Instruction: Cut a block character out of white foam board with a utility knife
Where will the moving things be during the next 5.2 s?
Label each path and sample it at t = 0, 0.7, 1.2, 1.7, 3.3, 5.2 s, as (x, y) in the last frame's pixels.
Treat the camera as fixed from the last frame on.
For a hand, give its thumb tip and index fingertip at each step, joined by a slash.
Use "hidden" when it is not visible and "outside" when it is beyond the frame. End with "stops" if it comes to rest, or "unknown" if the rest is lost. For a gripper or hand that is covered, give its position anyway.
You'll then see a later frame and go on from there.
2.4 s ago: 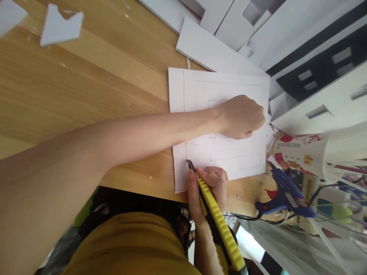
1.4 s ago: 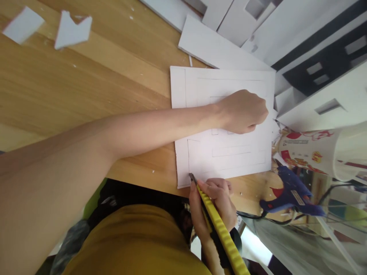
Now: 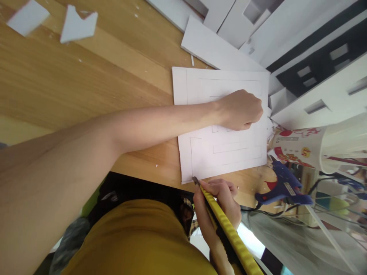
yellow utility knife: (225, 227) (218, 231) (207, 230) outside (220, 233) (247, 196)
white foam board with pencilled character: (221, 122) (219, 122) (217, 123) (213, 130) (177, 115) (162, 104)
left hand: (246, 117)/(244, 121) (245, 116)/(241, 122) (243, 117)/(239, 123) (249, 113)/(235, 118) (120, 125)/(112, 133) (247, 138)/(227, 136)
right hand: (199, 184)/(200, 191) (199, 189)/(201, 194) (195, 191)/(197, 197) (233, 219)/(241, 229) (216, 201)/(217, 210) (226, 158)/(228, 156)

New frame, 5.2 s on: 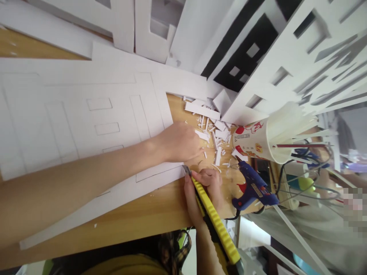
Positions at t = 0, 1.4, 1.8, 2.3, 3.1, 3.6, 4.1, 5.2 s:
yellow utility knife: (214, 219) (217, 217) (216, 212) (213, 222) (222, 220) (217, 216) (217, 228) outside
left hand: (203, 148)/(187, 150) (197, 144)/(186, 149) (197, 146)/(186, 151) (195, 144)/(186, 149) (199, 144)/(185, 149) (193, 145)/(186, 151) (197, 143)/(185, 148) unknown
right hand: (189, 176)/(189, 174) (190, 180)/(194, 176) (189, 177)/(191, 174) (187, 179)/(188, 181) (193, 182)/(196, 177) (187, 175)/(191, 173) (188, 182)/(192, 185) (312, 257)/(274, 202)

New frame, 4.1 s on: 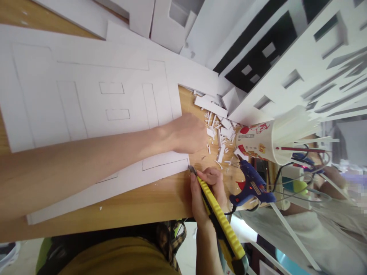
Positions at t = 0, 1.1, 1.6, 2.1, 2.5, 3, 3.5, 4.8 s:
yellow utility knife: (218, 219) outside hidden hidden (354, 251) (349, 233) (347, 234) (346, 251)
right hand: (193, 175)/(196, 178) (310, 248)/(276, 200) unknown

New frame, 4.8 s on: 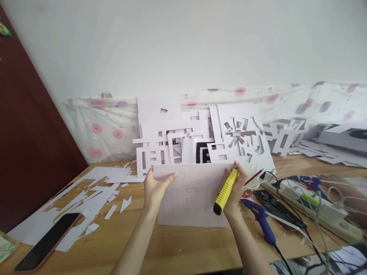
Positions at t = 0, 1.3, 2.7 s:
yellow utility knife: (226, 190) (227, 186) (210, 192)
white foam board with pencilled character: (191, 195) (190, 205) (191, 232)
left hand: (175, 171)/(163, 166) (158, 167)/(157, 173) (164, 185)/(163, 191)
right hand: (226, 170)/(234, 164) (225, 167)/(229, 163) (216, 185)/(215, 182)

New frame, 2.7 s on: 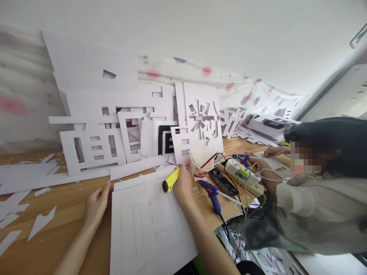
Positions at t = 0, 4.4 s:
yellow utility knife: (171, 180) (177, 242)
right hand: (178, 172)/(176, 169) (165, 220)/(161, 210)

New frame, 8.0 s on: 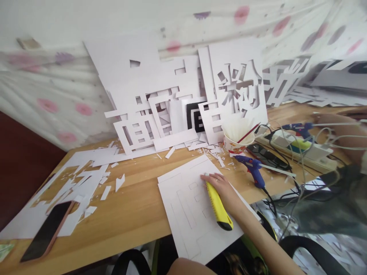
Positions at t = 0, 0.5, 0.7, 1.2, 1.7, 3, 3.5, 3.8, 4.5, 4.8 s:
yellow utility knife: (218, 205) (219, 207) (246, 215) (240, 190) (201, 173) (190, 169) (184, 181) (180, 181) (177, 179) (177, 179)
white foam board with pencilled character: (202, 210) (201, 211) (200, 208) (198, 200) (191, 199) (182, 189) (192, 199) stops
right hand: (211, 185)/(199, 179) (209, 185)/(202, 179) (223, 185)/(220, 180) (209, 175)/(212, 180) (188, 163)/(189, 165) (173, 164)/(176, 165) (168, 173)/(169, 175) (167, 176)/(167, 176) stops

